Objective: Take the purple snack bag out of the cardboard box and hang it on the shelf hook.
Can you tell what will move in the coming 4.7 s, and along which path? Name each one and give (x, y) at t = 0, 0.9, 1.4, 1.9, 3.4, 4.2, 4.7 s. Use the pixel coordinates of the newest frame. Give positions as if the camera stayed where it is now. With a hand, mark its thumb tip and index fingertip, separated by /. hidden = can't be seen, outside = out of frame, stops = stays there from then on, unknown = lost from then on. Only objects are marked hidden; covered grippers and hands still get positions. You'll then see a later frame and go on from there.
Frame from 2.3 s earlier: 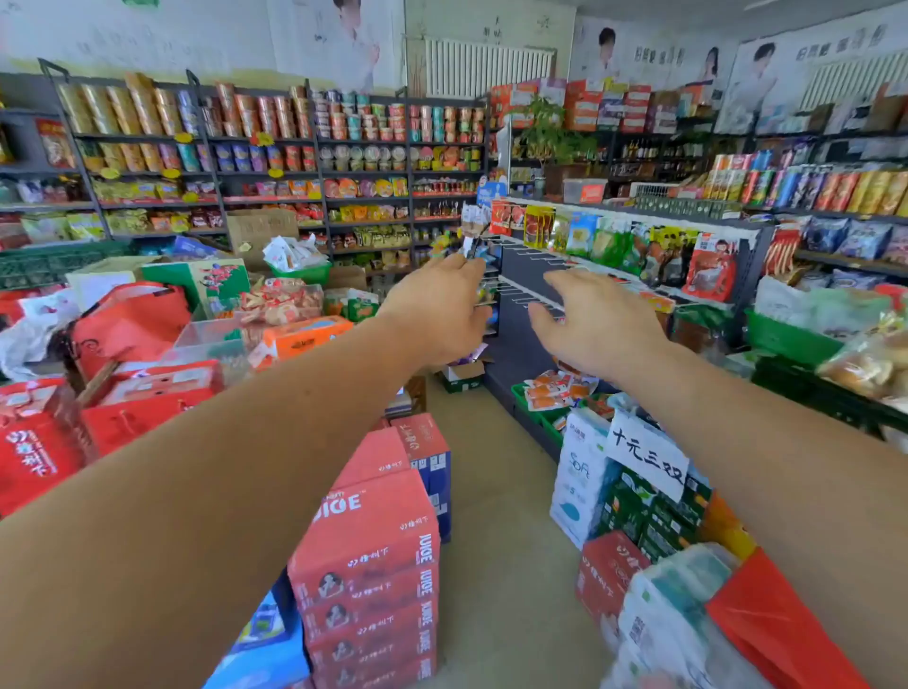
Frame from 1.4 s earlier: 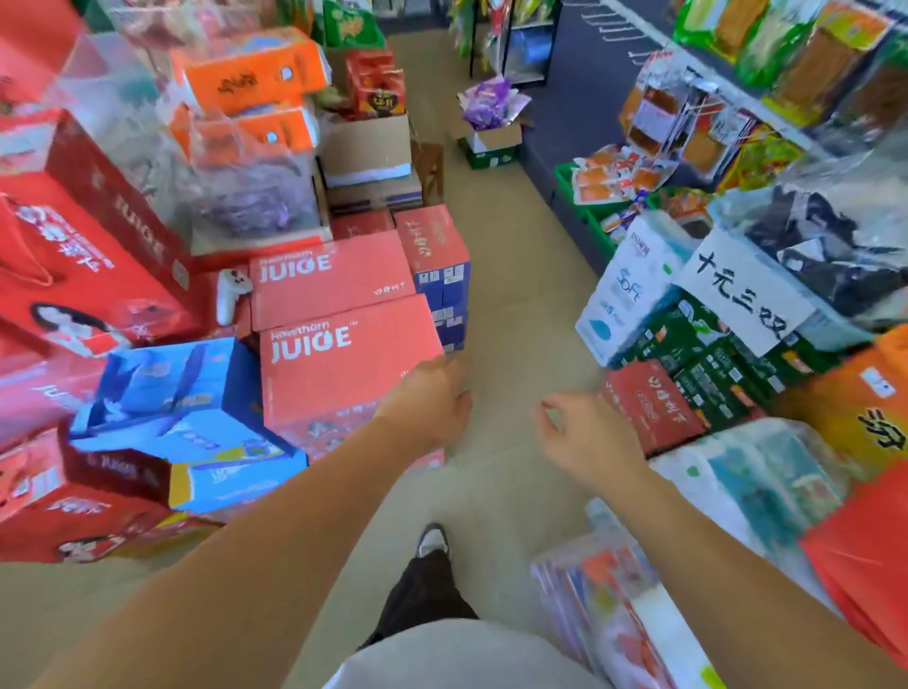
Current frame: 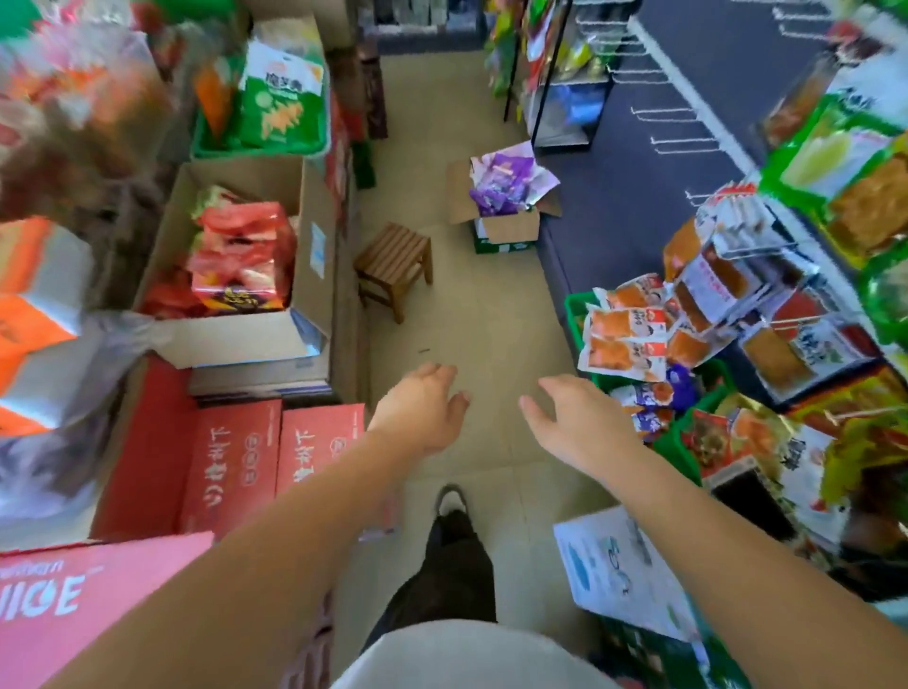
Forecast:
purple Meijue gummy bag: hidden hidden hidden hidden (523, 168) (541, 109) (556, 29)
purple Meijue gummy bag: hidden hidden hidden hidden (479, 174) (494, 99) (506, 40)
purple Meijue gummy bag: (502, 180) (502, 180) (502, 180) (502, 180) (499, 185) (515, 122) (529, 36)
left hand: (464, 394)/(448, 378) (482, 150)/(468, 151) (448, 80)/(438, 89) (486, 46)/(483, 50) (502, 163)/(503, 162) (521, 105)/(518, 101) (540, 10)/(538, 9)
right hand: (524, 399)/(542, 384) (528, 129)/(530, 137) (488, 68)/(492, 81) (524, 37)/(528, 43) (524, 173)/(528, 172) (553, 109)/(549, 109) (569, 5)/(568, 8)

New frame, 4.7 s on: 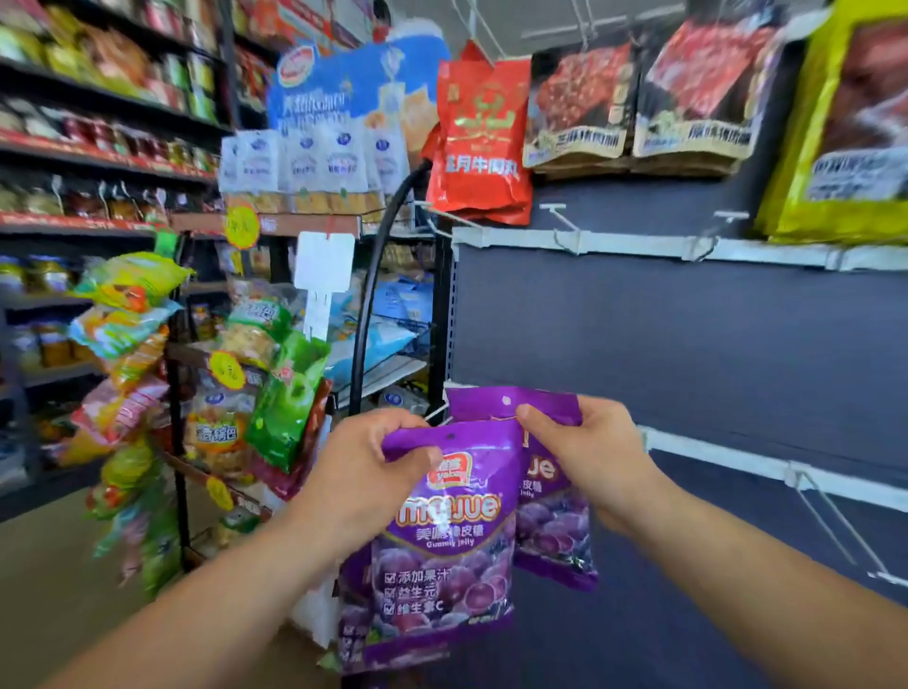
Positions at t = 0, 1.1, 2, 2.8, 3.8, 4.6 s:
purple Meijue gummy bag: (542, 483) (442, 279) (458, 288) (468, 308) stops
purple Meijue gummy bag: (355, 604) (327, 401) (334, 400) (471, 360) (438, 290) (419, 224)
purple Meijue gummy bag: (443, 540) (380, 349) (386, 348) (375, 332) (357, 338) (411, 310)
left hand: (434, 453)/(434, 455) (375, 288)/(378, 282) (385, 292)/(377, 284) (363, 266)/(359, 268) (373, 280)/(368, 280) (373, 247)/(364, 228)
right hand: (519, 411)/(514, 419) (438, 218)/(440, 228) (485, 246)/(500, 256) (454, 294)/(456, 294) (443, 239)/(450, 239) (419, 247)/(425, 249)

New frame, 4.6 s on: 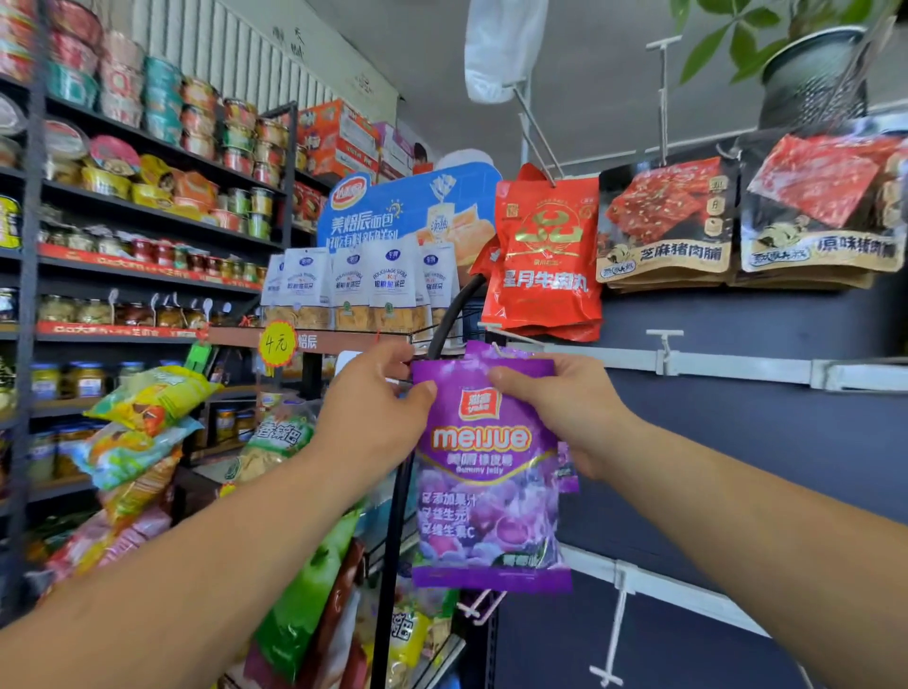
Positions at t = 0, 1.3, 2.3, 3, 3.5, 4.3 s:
purple Meijue gummy bag: (487, 472) (517, 432) (528, 408) stops
purple Meijue gummy bag: hidden hidden outside outside outside (542, 607)
left hand: (434, 381)/(422, 356) (511, 438)/(504, 401) outside outside outside (493, 531)/(485, 508)
right hand: (490, 381)/(494, 381) (509, 349)/(529, 366) outside outside outside (537, 480)/(543, 468)

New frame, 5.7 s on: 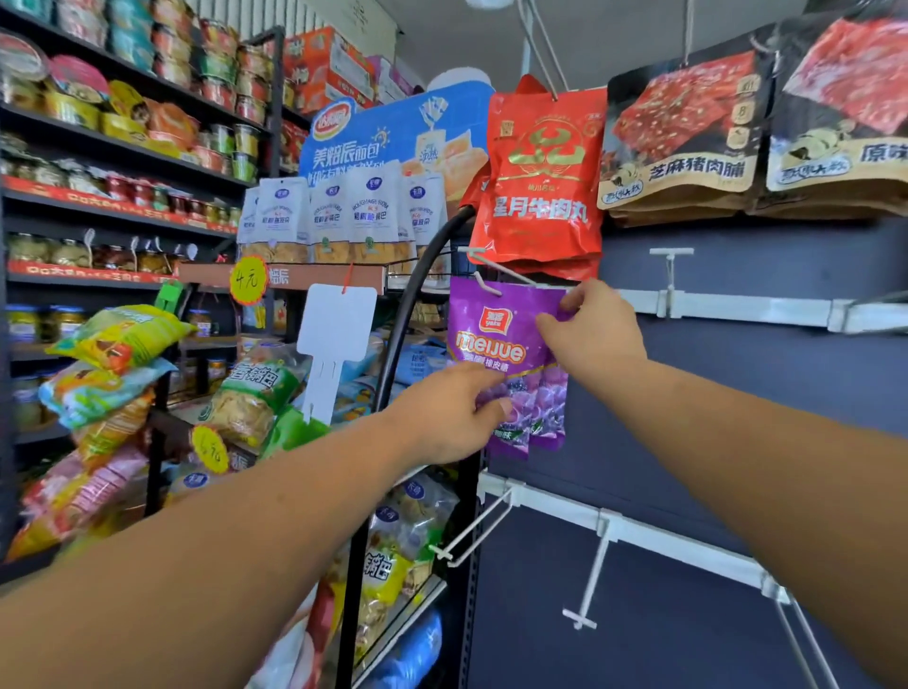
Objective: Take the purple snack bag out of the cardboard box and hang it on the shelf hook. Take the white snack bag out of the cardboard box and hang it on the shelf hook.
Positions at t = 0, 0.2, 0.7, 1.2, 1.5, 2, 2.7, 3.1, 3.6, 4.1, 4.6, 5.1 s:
purple Meijue gummy bag: (501, 362) (500, 357) (502, 338) stops
White Rabbit candy bag: outside outside outside outside outside outside outside (749, 485) (670, 386) (689, 378) (735, 304) hidden
White Rabbit candy bag: outside outside outside outside outside outside hidden outside (841, 614) (816, 540) (831, 487) (770, 390)
White Rabbit candy bag: outside outside outside outside outside outside hidden outside (650, 544) (653, 501) (647, 493) (664, 466)
left hand: (510, 400)/(500, 388) (513, 433)/(507, 410) outside outside outside outside outside (627, 464)/(633, 447) (593, 383)/(604, 369) (605, 373)/(615, 363) (609, 359)/(618, 355) (619, 343)/(634, 354)
right hand: (538, 315)/(559, 315) (550, 390)/(562, 397) outside outside outside outside (767, 674)/outside (708, 338)/(718, 351) (675, 286)/(677, 291) (717, 301)/(732, 327) (715, 345)/(702, 355) (695, 270)/(694, 298)

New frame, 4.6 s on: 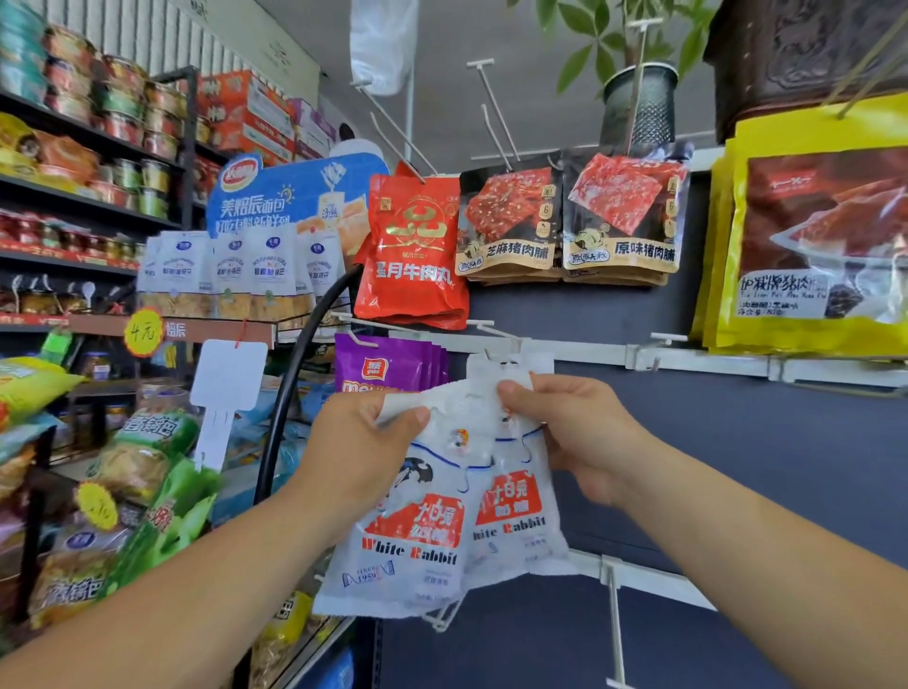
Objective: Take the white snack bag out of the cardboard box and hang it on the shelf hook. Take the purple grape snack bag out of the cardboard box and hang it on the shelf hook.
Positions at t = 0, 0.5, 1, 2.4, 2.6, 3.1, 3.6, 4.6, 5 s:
White Rabbit candy bag: (511, 490) (508, 426) (508, 415) hidden hidden hidden hidden hidden hidden
White Rabbit candy bag: (411, 504) (425, 486) (422, 457) (501, 421) (501, 417) stops
left hand: (423, 406)/(433, 402) (430, 394)/(441, 402) (427, 376)/(435, 381) (484, 395)/(460, 379) (470, 435)/(457, 410) outside outside outside outside
right hand: (498, 392)/(493, 399) (494, 335)/(498, 354) (503, 339)/(519, 362) (523, 355)/(552, 377) (526, 365)/(549, 383) outside outside unknown

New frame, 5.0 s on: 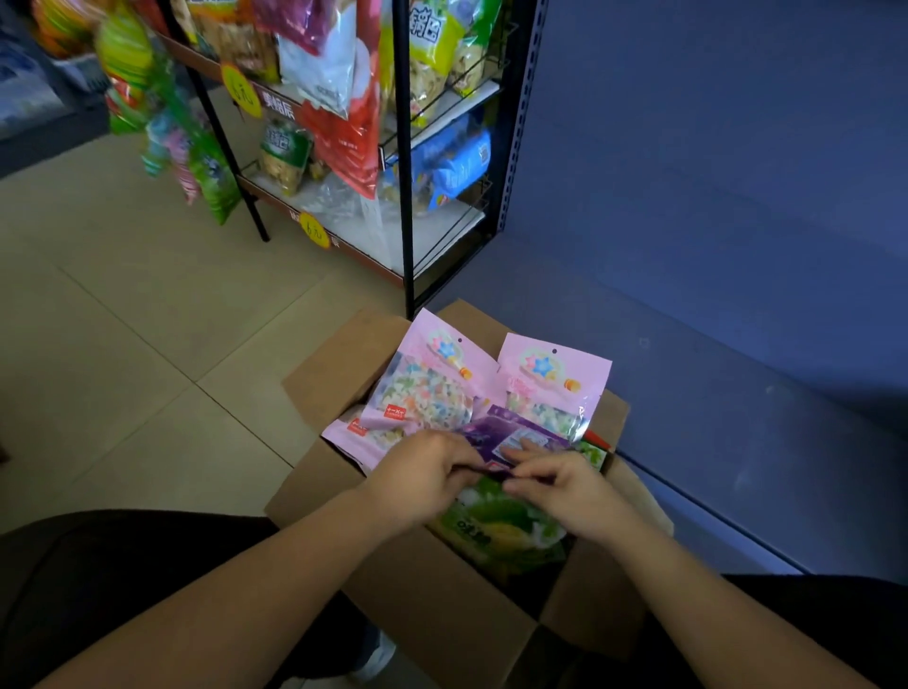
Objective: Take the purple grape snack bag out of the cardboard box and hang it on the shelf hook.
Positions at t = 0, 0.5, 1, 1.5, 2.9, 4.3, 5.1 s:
purple grape candy bag: (508, 438) (547, 424) (534, 424) (556, 438) hidden hidden hidden
bunch of purple grape candy bags: (482, 452) (480, 426) (479, 421) (493, 408) outside hidden hidden
left hand: (473, 474)/(489, 468) (497, 410)/(466, 316) (495, 375)/(495, 382) (506, 405)/(499, 394) unknown
right hand: (502, 490)/(496, 486) (582, 369)/(567, 381) (571, 384)/(561, 387) (573, 383)/(566, 384) unknown

